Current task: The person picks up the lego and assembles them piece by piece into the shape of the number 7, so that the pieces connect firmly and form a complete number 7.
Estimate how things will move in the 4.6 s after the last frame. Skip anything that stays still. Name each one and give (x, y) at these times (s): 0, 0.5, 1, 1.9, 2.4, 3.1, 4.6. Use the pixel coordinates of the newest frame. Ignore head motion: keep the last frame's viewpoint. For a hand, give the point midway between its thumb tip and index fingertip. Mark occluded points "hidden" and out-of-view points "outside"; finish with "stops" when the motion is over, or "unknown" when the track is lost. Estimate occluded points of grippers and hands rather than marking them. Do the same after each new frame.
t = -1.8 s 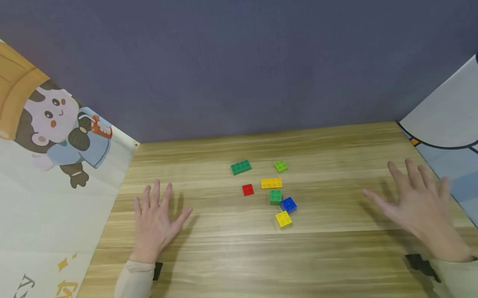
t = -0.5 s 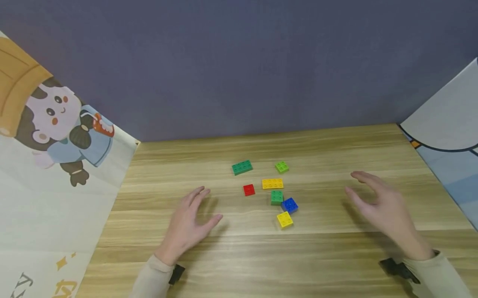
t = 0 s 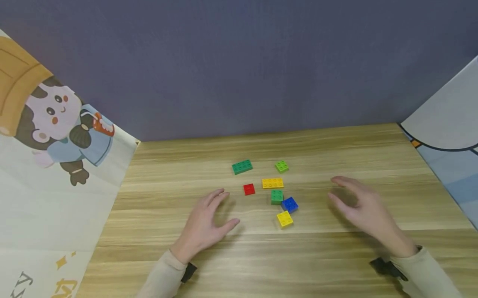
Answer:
yellow square lego brick: (285, 219) (285, 219) (285, 219) (285, 219) (284, 219) (281, 217) (280, 205)
left hand: (235, 208) (255, 213) (274, 218) (288, 221) (288, 223) (284, 220) (283, 206)
right hand: (335, 190) (319, 195) (305, 201) (295, 206) (294, 208) (293, 211) (291, 212)

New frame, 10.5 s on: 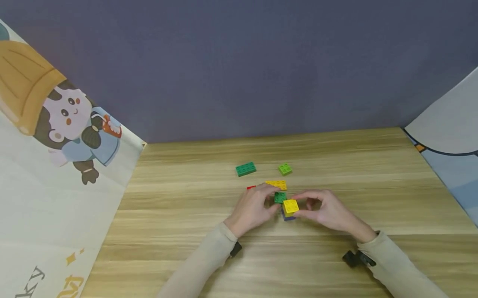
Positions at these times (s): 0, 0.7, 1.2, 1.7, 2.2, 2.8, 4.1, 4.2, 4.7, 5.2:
green square lego brick: (280, 198) (280, 198) (278, 195) (278, 194) (280, 192) (284, 193) (291, 200) stops
left hand: (283, 200) (283, 199) (281, 197) (281, 195) (283, 194) (286, 195) (295, 202) stops

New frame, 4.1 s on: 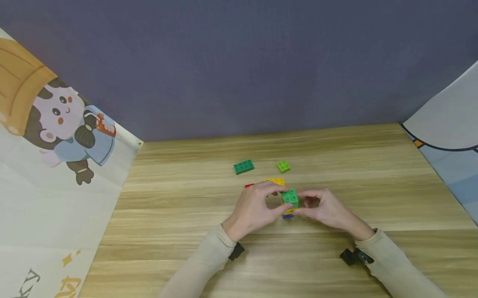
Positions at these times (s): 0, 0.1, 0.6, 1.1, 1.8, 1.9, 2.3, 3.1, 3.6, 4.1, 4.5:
yellow square lego brick: (289, 211) (290, 211) (289, 212) (289, 212) (289, 211) hidden hidden hidden hidden (292, 196) (291, 200)
blue square lego brick: (288, 216) (288, 216) (288, 216) (288, 216) (289, 217) (289, 216) (290, 216) (289, 216) (290, 216) (292, 202) (291, 205)
green square lego brick: (290, 199) (291, 198) (291, 200) (292, 200) (292, 200) (291, 201) (291, 200) (292, 201) (292, 200) (295, 187) (295, 190)
left hand: (294, 201) (294, 201) (295, 203) (295, 203) (292, 206) (292, 207) (290, 207) (291, 207) (291, 207) (280, 179) (279, 176)
right hand: (295, 207) (295, 207) (295, 208) (294, 208) (294, 209) (294, 208) (293, 204) (294, 206) (294, 205) (299, 191) (298, 194)

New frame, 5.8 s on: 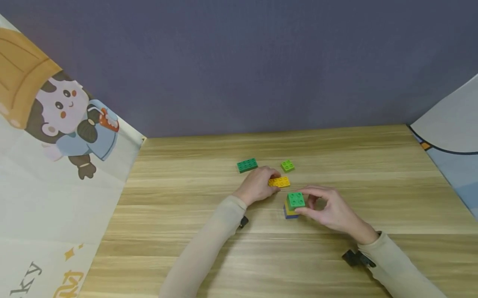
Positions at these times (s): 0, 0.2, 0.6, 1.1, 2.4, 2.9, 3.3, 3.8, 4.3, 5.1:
long yellow lego plate: (279, 182) (279, 182) (279, 181) (277, 178) (278, 182) (284, 189) (289, 195) (290, 198) stops
left hand: (283, 183) (283, 183) (283, 182) (282, 180) (281, 185) (289, 193) (293, 198) (294, 202) stops

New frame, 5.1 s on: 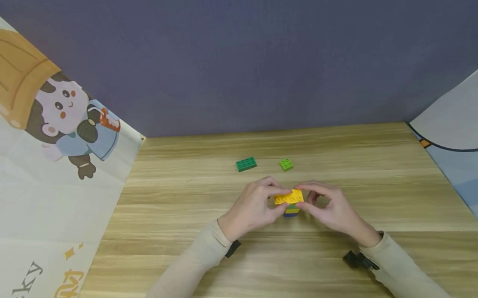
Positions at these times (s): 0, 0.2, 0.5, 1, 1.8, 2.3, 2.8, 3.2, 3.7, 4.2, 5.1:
red square lego plate: (250, 186) (250, 186) (250, 186) (250, 186) (250, 186) (249, 188) (249, 190) (251, 187) (255, 185) (258, 190) (264, 193)
left hand: (293, 200) (293, 201) (293, 201) (288, 199) (255, 190) (257, 192) (257, 193) (259, 192) (266, 189) (269, 196) (277, 200)

